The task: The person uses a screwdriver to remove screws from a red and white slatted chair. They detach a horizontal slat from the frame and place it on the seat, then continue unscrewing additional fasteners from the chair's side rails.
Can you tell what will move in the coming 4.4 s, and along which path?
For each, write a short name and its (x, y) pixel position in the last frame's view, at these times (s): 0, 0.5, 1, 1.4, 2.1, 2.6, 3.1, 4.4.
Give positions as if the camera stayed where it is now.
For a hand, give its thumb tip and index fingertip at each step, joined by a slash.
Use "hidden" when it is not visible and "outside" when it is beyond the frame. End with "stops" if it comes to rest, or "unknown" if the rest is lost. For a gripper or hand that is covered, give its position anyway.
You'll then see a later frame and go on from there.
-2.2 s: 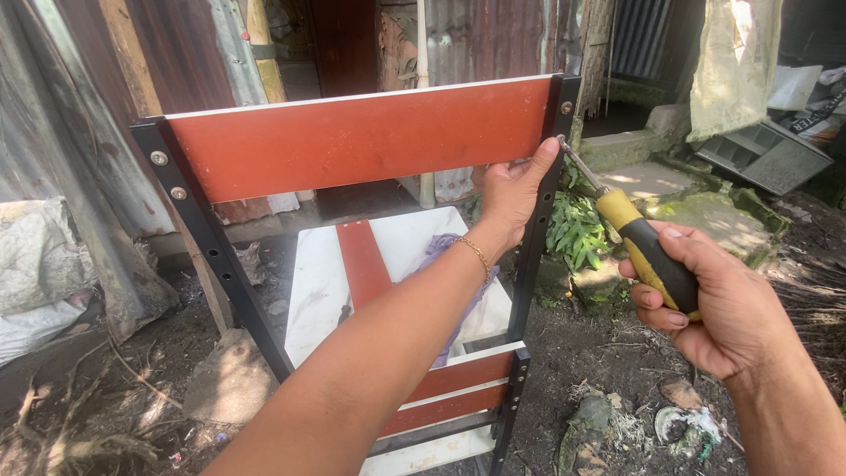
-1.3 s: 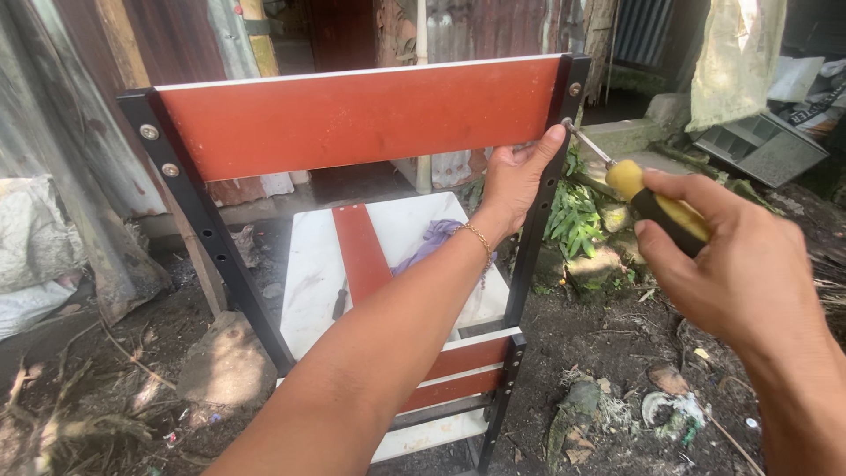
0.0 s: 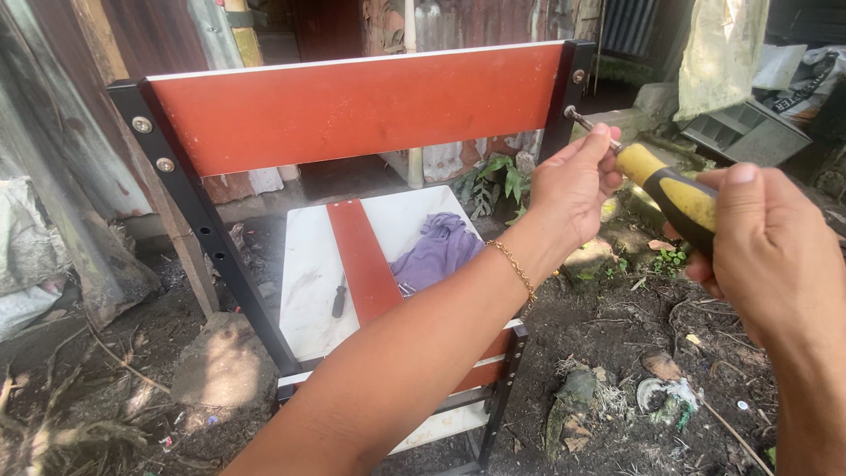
yellow and black screwdriver: (658, 181) (656, 198) (673, 182) (691, 171) (635, 212) (669, 178) (666, 181) (695, 170)
left hand: (606, 127)/(617, 135) (601, 131)/(610, 133) (606, 124)/(603, 137) (602, 120)/(602, 130) (578, 124)/(589, 121) (600, 118)/(600, 124) (590, 119)/(594, 118) (564, 107)/(592, 104)
right hand: (718, 172)/(722, 169) (702, 185)/(674, 202) (784, 156)/(778, 145) (757, 179)/(773, 170) (743, 193)/(673, 206) (684, 219)/(698, 170) (711, 192)/(742, 177) (724, 193)/(784, 166)

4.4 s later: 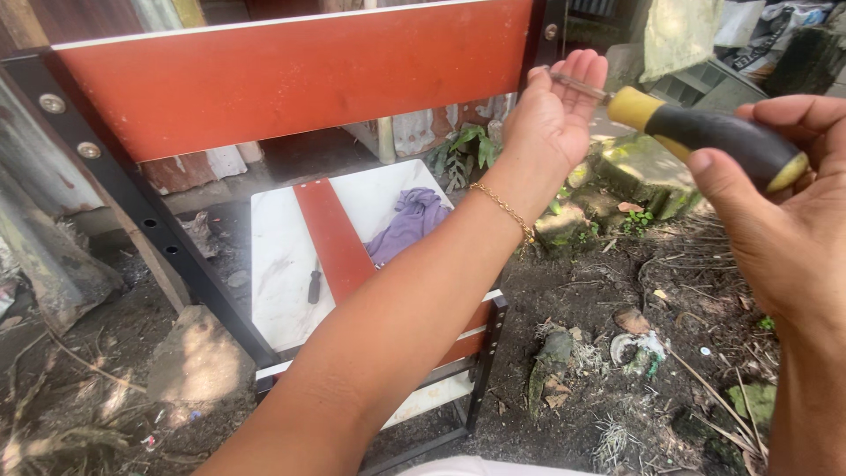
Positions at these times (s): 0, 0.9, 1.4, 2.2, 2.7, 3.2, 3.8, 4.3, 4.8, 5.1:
yellow and black screwdriver: (671, 123) (639, 151) (652, 142) (631, 154) (670, 165) (680, 149) (522, 227) (510, 256) (573, 199) (651, 147)
left hand: (536, 66)/(565, 61) (543, 68)/(553, 75) (546, 62)/(557, 73) (543, 70)/(554, 75) (546, 56)/(558, 74) (542, 85)/(560, 88) (437, 222)/(437, 227) (389, 280)/(382, 282) (457, 185)/(437, 166) (527, 80)/(531, 74)
right hand: (701, 145)/(760, 114) (649, 203)/(694, 166) (692, 152)/(715, 148) (641, 179)/(682, 152) (682, 193)/(700, 169) (717, 176)/(715, 165) (543, 242)/(541, 222) (526, 270)/(531, 260) (615, 213)/(599, 192) (701, 164)/(672, 145)

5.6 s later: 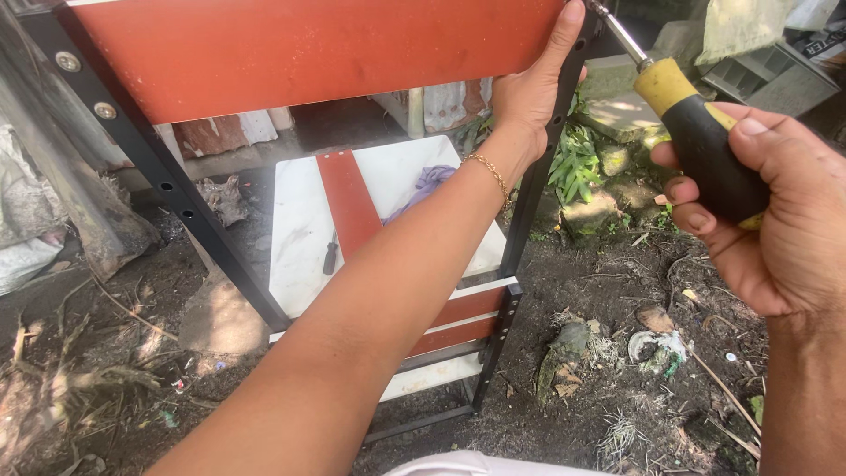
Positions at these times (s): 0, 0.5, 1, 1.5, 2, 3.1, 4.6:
yellow and black screwdriver: (679, 111) (701, 92) (684, 96) (660, 126) (699, 90) (643, 134) (657, 113)
silver screw: (594, 4) (599, 1) (593, 4) (586, 15) (589, 7) (595, 30) (595, 23)
left hand: (577, 12)/(565, 27) (580, 13)/(570, 27) (571, 21)/(566, 28) (570, 22)/(567, 32) (572, 21)/(567, 32) (578, 40)/(578, 59) (579, 39)/(565, 49)
right hand: (746, 128)/(699, 112) (695, 122)/(735, 85) (767, 89)/(770, 77) (738, 119)/(714, 119) (707, 120)/(820, 34) (664, 138)/(647, 177) (680, 99)/(674, 156)

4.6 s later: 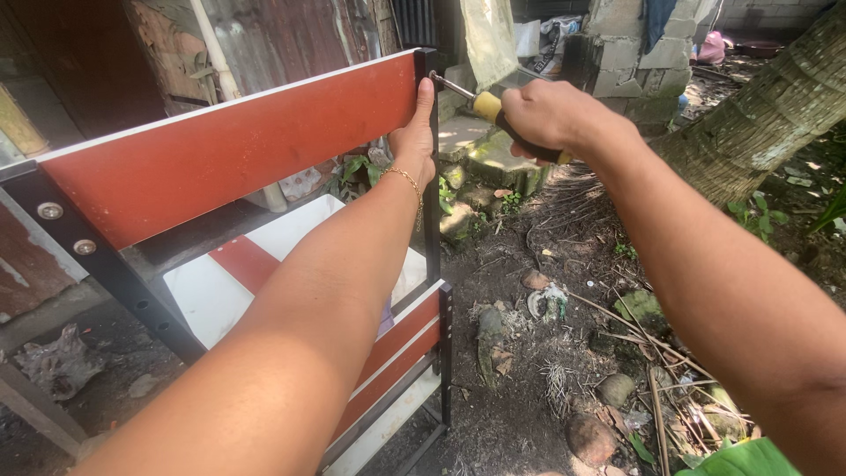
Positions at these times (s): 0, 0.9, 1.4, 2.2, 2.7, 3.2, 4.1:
yellow and black screwdriver: (498, 114) (501, 100) (506, 104) (493, 128) (475, 145) (490, 119) (486, 148)
right hand: (508, 102)/(517, 135) (499, 114)/(516, 98) (499, 102)/(523, 116) (476, 137)/(492, 117) (464, 127)/(454, 141) (476, 113)/(497, 124) (494, 173)/(490, 127)

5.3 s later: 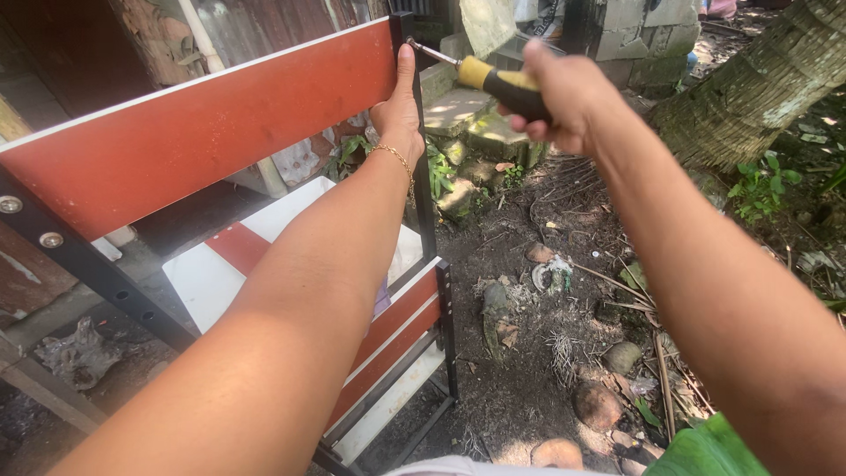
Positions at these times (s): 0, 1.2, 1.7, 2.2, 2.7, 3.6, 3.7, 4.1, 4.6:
yellow and black screwdriver: (489, 79) (486, 65) (489, 74) (488, 80) (505, 77) (425, 21) (432, 20) (442, 17) (474, 64)
silver screw: (410, 41) (410, 40) (411, 41) (412, 42) (409, 34) hidden hidden hidden (439, 62)
right hand: (533, 50)/(513, 93) (525, 46)/(539, 53) (520, 59)/(534, 81) (494, 105)/(513, 78) (497, 86)/(494, 93) (407, 29)/(420, 19) (409, 26)/(420, 15) (410, 33)/(421, 31) (446, 63)/(450, 69)

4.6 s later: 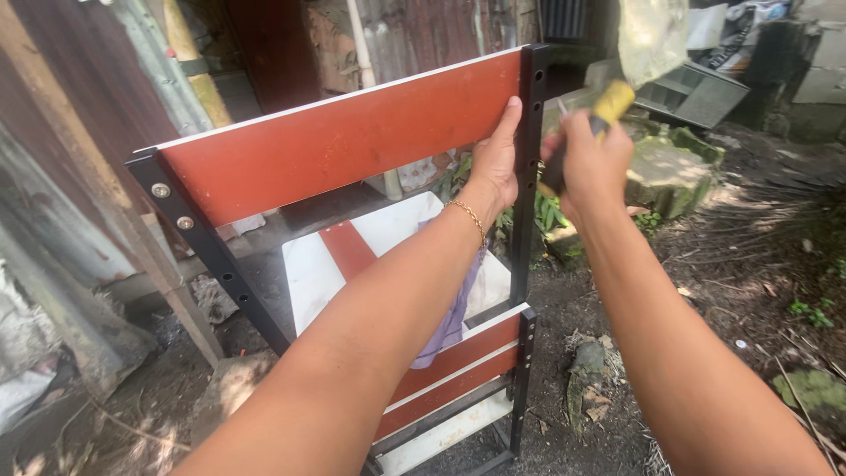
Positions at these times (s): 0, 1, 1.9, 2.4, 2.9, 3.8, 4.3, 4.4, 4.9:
yellow and black screwdriver: (603, 116) (423, 269) (279, 348) (185, 385) (168, 383) (182, 381) (194, 364) (189, 368) (189, 370)
silver screw: (185, 222) (185, 222) (185, 222) (185, 222) (203, 238) (203, 242) (204, 239) (200, 242) (206, 235)
left hand: (517, 100)/(531, 115) (304, 291)/(301, 287) (135, 242)/(153, 221) (175, 225)/(202, 209) (191, 235)/(197, 211) (194, 241)/(204, 213) stops
right hand: (569, 111)/(572, 118) (415, 282)/(433, 268) (287, 333)/(252, 362) (201, 372)/(148, 396) (175, 369)/(121, 386) (220, 362)/(136, 392) (217, 357)/(151, 372) (218, 356)/(143, 373) (195, 359)/(179, 377)

